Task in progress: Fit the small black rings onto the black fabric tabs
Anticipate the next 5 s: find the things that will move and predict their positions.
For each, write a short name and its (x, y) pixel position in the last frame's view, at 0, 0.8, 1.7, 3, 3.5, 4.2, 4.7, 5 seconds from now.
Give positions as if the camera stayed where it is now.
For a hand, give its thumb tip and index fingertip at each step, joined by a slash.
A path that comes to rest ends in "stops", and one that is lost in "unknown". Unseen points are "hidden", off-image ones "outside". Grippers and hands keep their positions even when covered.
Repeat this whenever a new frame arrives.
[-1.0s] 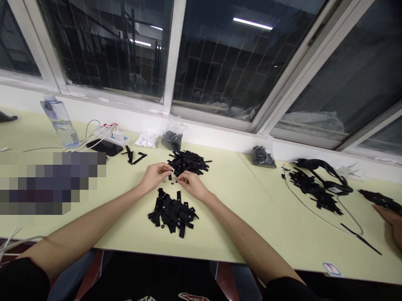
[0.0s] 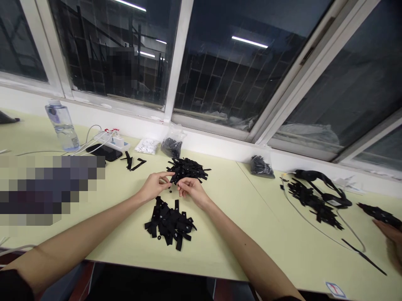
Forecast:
left hand: (173, 184)/(175, 174) (175, 187)/(176, 173) (176, 189)/(180, 175) (177, 191)/(179, 175) (177, 191)/(180, 176) (177, 184)/(178, 177) (178, 188)/(179, 182) (179, 189)/(181, 183)
right hand: (179, 184)/(178, 186) (181, 183)/(181, 182) (179, 186)/(180, 184) (178, 185)/(180, 182) (177, 186)/(178, 186) (180, 185)/(181, 184) (180, 185)/(182, 183) (184, 185)/(184, 181)

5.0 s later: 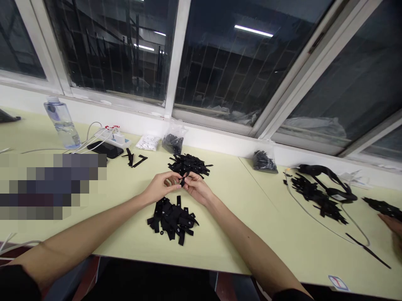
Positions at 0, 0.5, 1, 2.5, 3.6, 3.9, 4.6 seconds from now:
left hand: (181, 186)/(183, 179) (179, 182)/(180, 180) (179, 182)/(180, 180) (174, 174)/(175, 174) (177, 182)/(176, 184) (177, 178)/(176, 181) (178, 178)/(178, 179)
right hand: (186, 181)/(186, 177) (182, 182)/(183, 180) (182, 184)/(183, 181) (182, 178)/(184, 179) (181, 182)/(182, 181) stops

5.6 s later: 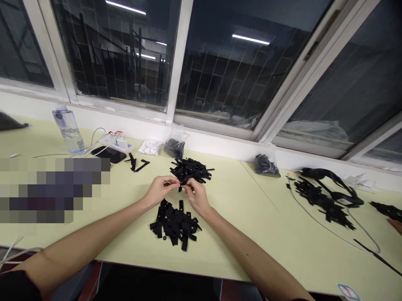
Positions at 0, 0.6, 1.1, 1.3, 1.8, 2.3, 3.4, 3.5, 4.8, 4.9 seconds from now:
black fabric tab: (180, 186) (180, 187) (181, 185) (191, 179) hidden hidden hidden hidden hidden hidden
black fabric tab: (181, 205) (181, 205) (181, 205) (181, 205) (181, 205) (180, 207) (181, 195) (182, 195) stops
right hand: (186, 186)/(187, 190) (184, 186)/(182, 187) (184, 186)/(182, 187) (194, 172)/(191, 172) (188, 176)/(183, 176) (184, 206)/(180, 205) (190, 186)/(187, 187) (190, 186)/(187, 187) (185, 190)/(182, 189) (185, 190)/(181, 188)

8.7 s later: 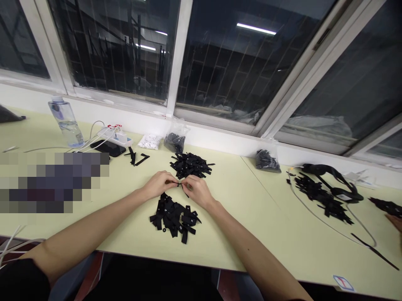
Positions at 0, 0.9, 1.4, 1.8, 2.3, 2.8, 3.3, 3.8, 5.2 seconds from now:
black fabric tab: (184, 189) (182, 190) (182, 189) (176, 185) (186, 183) (179, 178) (172, 178) (177, 183) (180, 185)
left hand: (178, 185)/(180, 185) (177, 182)/(181, 182) (176, 180)/(180, 181) (177, 178)/(182, 176) (178, 173)/(179, 174) (179, 174)/(178, 175) (177, 174)/(177, 173) (182, 180)/(183, 177) (183, 182)/(185, 177)
right hand: (184, 185)/(181, 186) (185, 185)/(183, 187) (183, 182)/(180, 182) (181, 181)/(180, 181) (187, 177)/(185, 178) (184, 179)/(182, 178) (182, 185)/(180, 186) (186, 179)/(184, 179) (187, 178)/(184, 177)

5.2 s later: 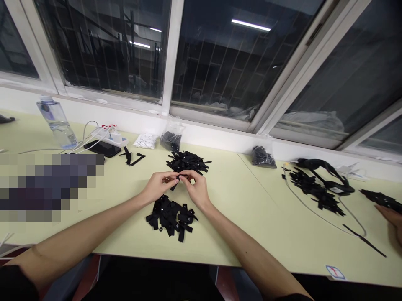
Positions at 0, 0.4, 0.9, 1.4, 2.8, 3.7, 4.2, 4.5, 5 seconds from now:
black fabric tab: (175, 183) (178, 175) (176, 181) (172, 185) (176, 184) (175, 185) (181, 179) (183, 181) (184, 183)
left hand: (179, 181)/(181, 175) (173, 174)/(176, 173) (178, 185)/(177, 184) (171, 184)/(174, 185) (176, 181)/(179, 176) (175, 183)/(183, 178) (178, 183)/(181, 174) (178, 183)/(181, 179) (177, 183)/(179, 183)
right hand: (182, 177)/(180, 176) (188, 175)/(185, 176) (190, 182)/(181, 183) (187, 186)/(177, 187) (185, 180)/(179, 180) (182, 181)/(178, 180) (185, 179)/(180, 179) (187, 182)/(180, 180) (186, 185)/(181, 181)

